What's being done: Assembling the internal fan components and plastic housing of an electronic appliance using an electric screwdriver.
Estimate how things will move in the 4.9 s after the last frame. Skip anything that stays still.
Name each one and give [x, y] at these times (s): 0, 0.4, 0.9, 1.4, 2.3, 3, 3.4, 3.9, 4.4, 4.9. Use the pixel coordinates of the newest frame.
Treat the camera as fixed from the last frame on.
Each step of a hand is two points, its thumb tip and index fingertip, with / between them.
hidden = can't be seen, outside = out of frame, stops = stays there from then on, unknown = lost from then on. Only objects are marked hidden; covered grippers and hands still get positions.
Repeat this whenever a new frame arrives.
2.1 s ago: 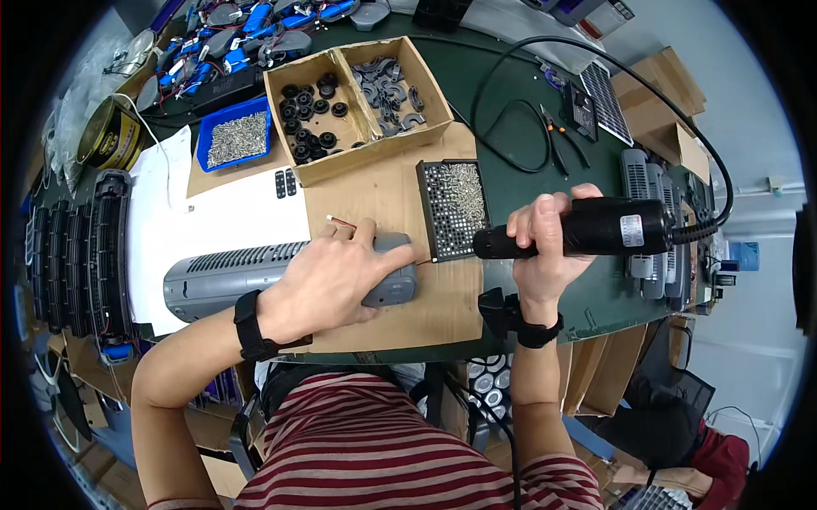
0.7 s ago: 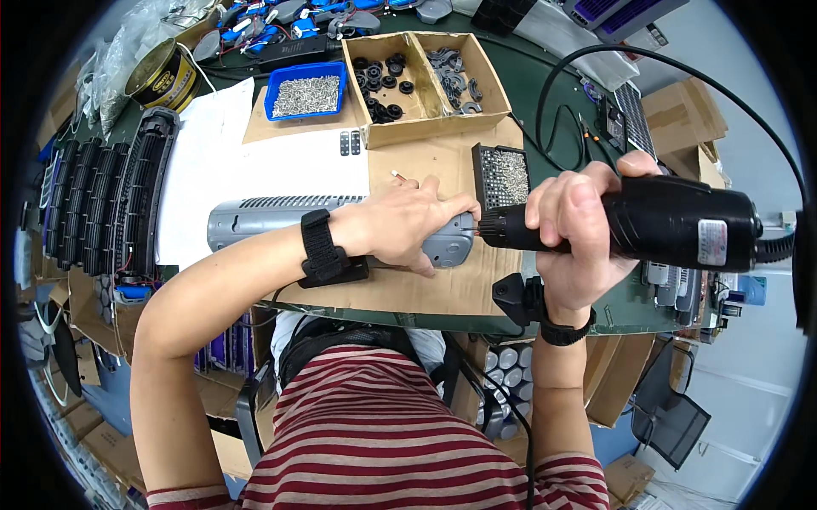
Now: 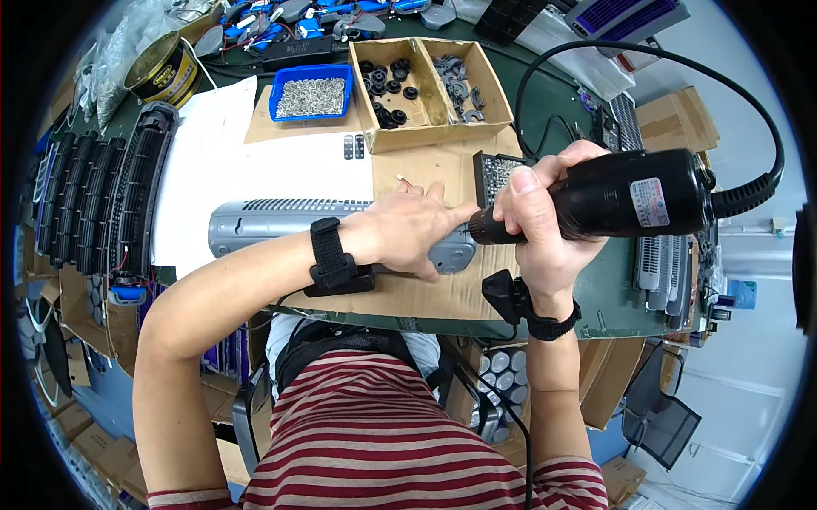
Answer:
black electric screwdriver: [594, 200] [587, 203] [597, 218] [587, 210] [578, 292] [591, 282] [607, 293] [602, 306] [610, 348] [622, 305]
grey fan housing with black rotor: [342, 233] [342, 229] [368, 235] [346, 332] [323, 373] [293, 352] [265, 242] [267, 245] [267, 245] [270, 235]
left hand: [428, 275]/[471, 212] [426, 270]/[468, 212] [396, 276]/[449, 191] [356, 384]/[387, 275] [358, 396]/[388, 312] [343, 368]/[374, 277] [326, 263]/[373, 200] [427, 333]/[434, 307] [424, 336]/[422, 319] [351, 256]/[373, 179]
right hand: [514, 177]/[554, 152] [486, 188]/[523, 164] [570, 190]/[598, 181] [544, 187]/[572, 179] [568, 281]/[600, 217] [605, 263]/[634, 209] [611, 267]/[644, 228] [614, 283]/[645, 244] [581, 344]/[632, 281] [632, 281]/[667, 242]

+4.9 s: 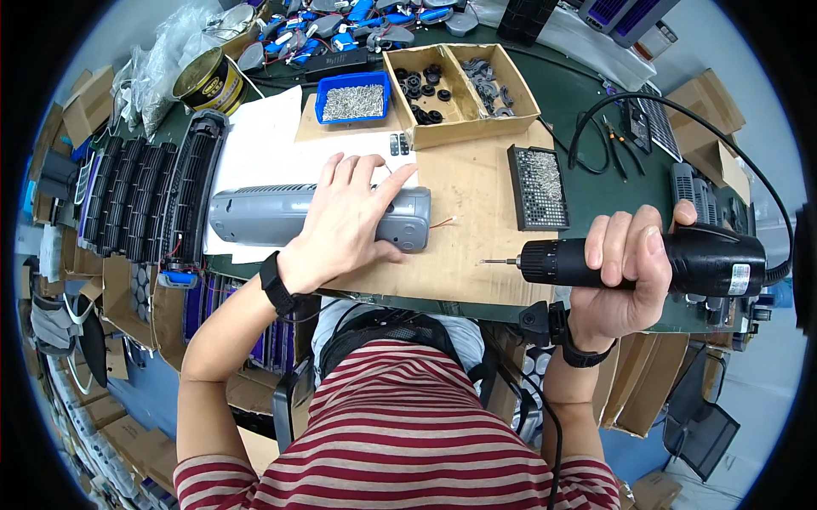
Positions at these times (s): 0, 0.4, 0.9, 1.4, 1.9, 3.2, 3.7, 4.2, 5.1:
black electric screwdriver: [645, 261] [651, 261] [610, 255] [610, 263] [616, 262] [612, 179] [652, 216] [598, 251] [591, 259]
grey fan housing with black rotor: [319, 217] [308, 270] [342, 342] [350, 341] [371, 344] [395, 326] [390, 325] [381, 330] [379, 330]
left hand: [395, 243]/[412, 169] [347, 301]/[393, 221] [369, 373]/[400, 287] [378, 372]/[408, 285] [394, 379]/[428, 291] [412, 368]/[436, 282] [410, 364]/[430, 277] stops
right hand: [650, 235]/[680, 195] [670, 236]/[690, 200] [612, 218]/[638, 172] [608, 243]/[636, 185] [605, 264]/[635, 203] [575, 158]/[597, 151] [641, 187]/[666, 161] [600, 234]/[613, 176] [580, 249]/[607, 190]

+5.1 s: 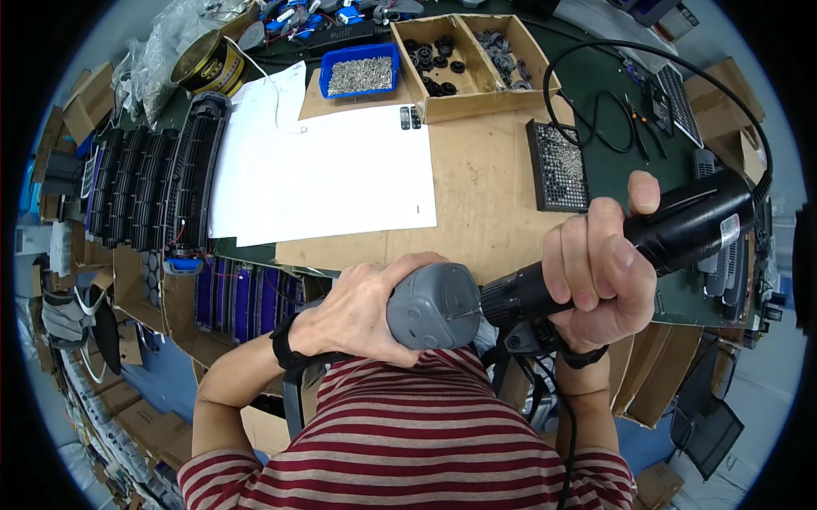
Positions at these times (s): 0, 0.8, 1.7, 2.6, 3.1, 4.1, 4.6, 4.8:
black electric screwdriver: [623, 251] [624, 279] [648, 276] [629, 297] [626, 296] [638, 159] [638, 192] [638, 192]
grey fan housing with black rotor: [389, 316] [388, 321] [381, 328] [379, 324] [381, 326] [150, 221] [273, 242] [325, 193]
left hand: [419, 346]/[444, 261] [415, 356]/[442, 269] [411, 358]/[433, 268] [412, 356]/[432, 265] [413, 358]/[435, 270] [77, 232]/[109, 144] [360, 284]/[317, 57] [313, 306]/[247, 28]
right hand: [611, 240]/[642, 175] [626, 279]/[654, 213] [738, 271]/[699, 176] [723, 301]/[670, 257] [726, 301]/[661, 256] [629, 164]/[644, 148] [353, 323]/[347, 179] [320, 302]/[314, 204]

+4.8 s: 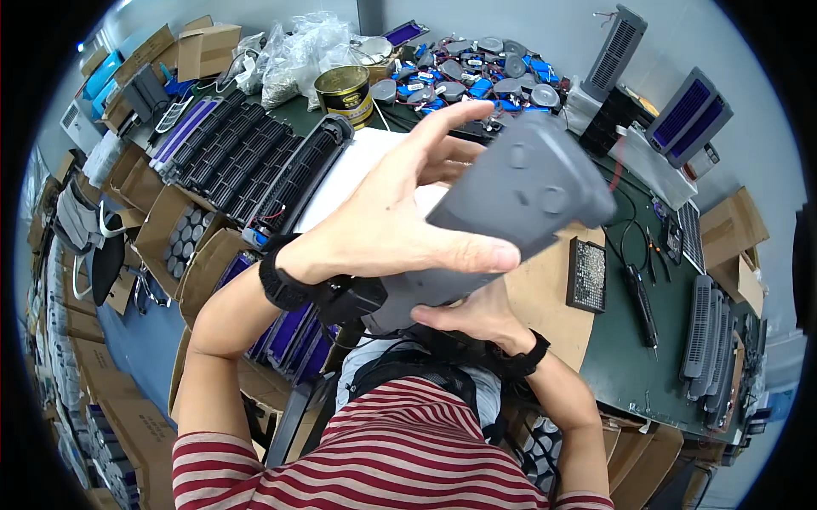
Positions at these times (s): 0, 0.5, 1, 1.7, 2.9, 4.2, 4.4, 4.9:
grey fan housing with black rotor: [479, 229] [595, 214] [489, 278] [508, 285] [505, 294] [510, 290] [507, 282] [507, 294]
left hand: [506, 269]/[485, 112] [354, 275]/[351, 244] [433, 308]/[444, 230] [427, 289]/[429, 253] [430, 281]/[430, 240] [428, 269]/[422, 242] [417, 274]/[409, 244] [430, 297]/[423, 243]
right hand: [414, 312]/[432, 241] [578, 267]/[587, 215] [520, 324]/[521, 256] [447, 303]/[454, 271] [446, 299]/[449, 271] [451, 287]/[448, 259] [503, 302]/[509, 271] [568, 329]/[599, 307]

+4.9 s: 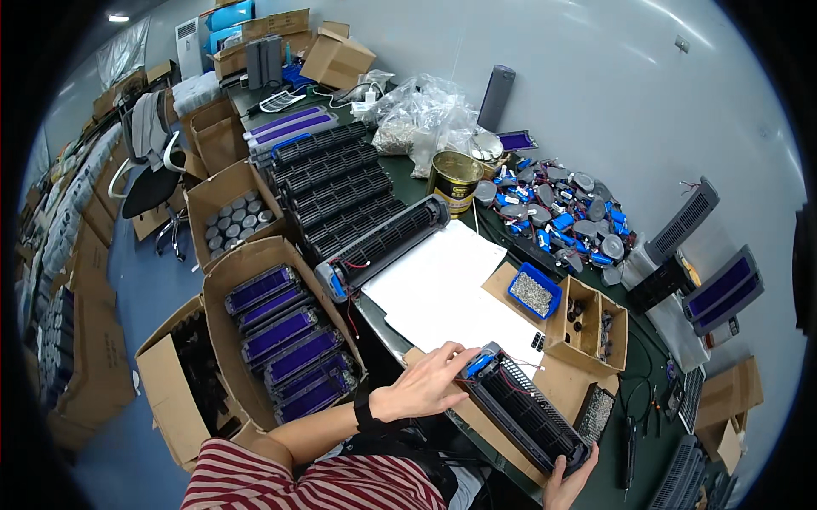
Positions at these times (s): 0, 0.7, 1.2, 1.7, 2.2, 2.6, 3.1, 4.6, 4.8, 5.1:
left hand: [461, 394]/[476, 348] [329, 282]/[326, 268] [297, 351]/[290, 344] [317, 374]/[309, 338] [301, 367]/[304, 349] [294, 348]/[281, 321] [292, 366]/[285, 337] [304, 375]/[293, 352] [304, 381]/[288, 354] [297, 382]/[281, 351]
right hand: [562, 454]/[594, 441] [580, 447]/[592, 436] [592, 448]/[601, 442] [606, 450]/[630, 429] [611, 446]/[631, 420] [559, 453]/[575, 425] [555, 453]/[572, 426] [562, 455]/[578, 429] stops

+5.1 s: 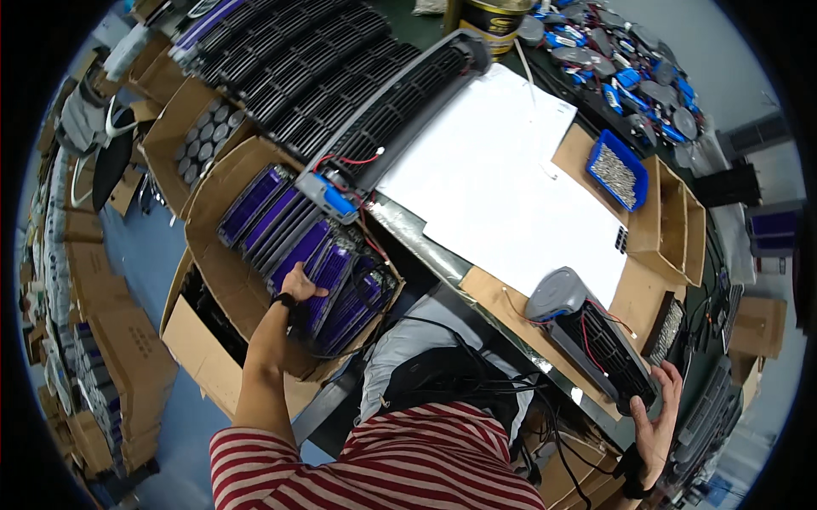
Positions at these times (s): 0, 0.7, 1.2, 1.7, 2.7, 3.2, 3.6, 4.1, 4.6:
stack of purple and grey grille covers: [304, 259] outside [539, 195] [579, 253] [639, 262] stops
purple and grey grille cover: hidden hidden hidden [517, 181] [491, 224] [490, 234] [492, 234] [483, 231] [481, 238]
small black button sticker: hidden hidden hidden hidden hidden [607, 220] [587, 223] [581, 226] [577, 232]
left hand: [325, 294]/[299, 261] [296, 293]/[242, 236] [484, 160]/[521, 124] [507, 237]/[523, 156] [439, 270]/[470, 187] [440, 270]/[503, 198] [440, 271]/[504, 200] [439, 270]/[501, 202] [442, 275]/[500, 214]
right hand: [636, 401]/[657, 371] [651, 374]/[650, 316] [612, 230]/[609, 228] [604, 221]/[601, 219] [606, 224]/[604, 224] [611, 230]/[613, 221] [593, 226]/[593, 222] [585, 225]/[589, 202] [578, 225]/[574, 210]

